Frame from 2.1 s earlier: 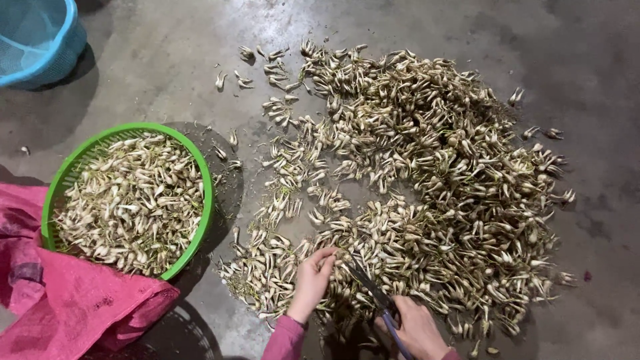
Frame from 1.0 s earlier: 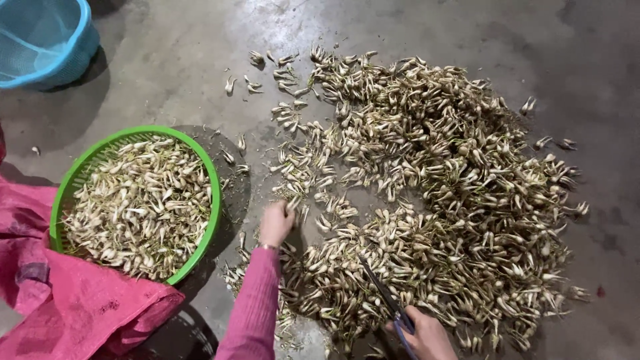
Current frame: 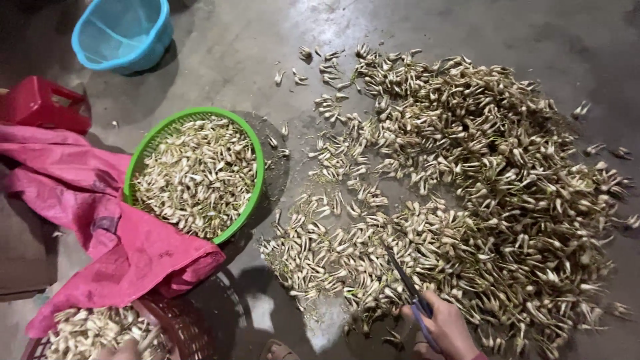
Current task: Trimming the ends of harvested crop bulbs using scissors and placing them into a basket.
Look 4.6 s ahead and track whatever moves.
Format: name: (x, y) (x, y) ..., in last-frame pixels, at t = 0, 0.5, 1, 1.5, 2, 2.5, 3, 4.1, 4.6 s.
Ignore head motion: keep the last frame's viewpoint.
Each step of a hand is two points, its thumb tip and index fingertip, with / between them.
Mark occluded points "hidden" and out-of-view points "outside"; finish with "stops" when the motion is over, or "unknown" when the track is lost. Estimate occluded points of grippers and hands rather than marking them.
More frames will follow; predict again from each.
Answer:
blue-handled scissors: (416, 298) (423, 295) (435, 299) (426, 305) (413, 306) (411, 302) (421, 302) (412, 306) (418, 306)
handful of pale bulbs: hidden hidden hidden (330, 210) (365, 256) (366, 265) (329, 194) (375, 262) (348, 259)
left hand: (149, 323)/(162, 311) (336, 267)/(328, 228) (355, 247)/(355, 235) (329, 227)/(334, 220) (365, 264)/(370, 259) (369, 268)/(372, 266) (337, 210)/(334, 203) (374, 267)/(379, 255) (354, 247)/(351, 249)
right hand: (406, 311)/(418, 309) (414, 316)/(427, 320) (425, 318)/(436, 319) (418, 320)/(430, 323) (403, 327)/(425, 321) (403, 320)/(422, 321) (410, 318)/(430, 323) (403, 320)/(422, 321) (408, 321)/(422, 324)

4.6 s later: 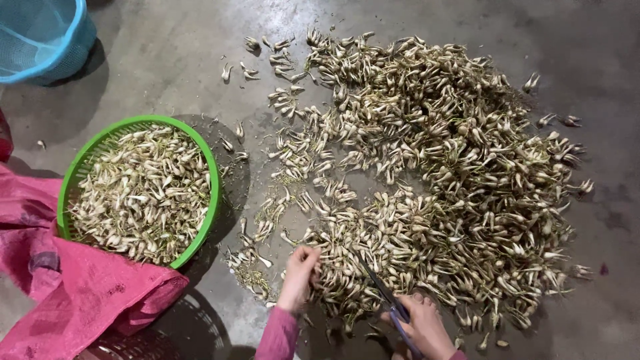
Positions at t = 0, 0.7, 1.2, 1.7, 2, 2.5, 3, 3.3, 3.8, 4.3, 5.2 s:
handful of pale bulbs: (314, 266) (314, 238) (340, 264) (311, 235) (326, 223) (324, 254) (336, 268) (319, 280) (328, 241) (331, 266) (328, 212)
left hand: (319, 252)/(316, 255) (313, 242)/(316, 230) (342, 268)/(348, 260) (309, 242)/(315, 232) (319, 235)/(324, 232) (325, 256)/(329, 253) (343, 277)/(344, 273) (317, 264)/(322, 264) (321, 259)/(329, 249) (332, 269)/(339, 261) (325, 228)/(328, 219)

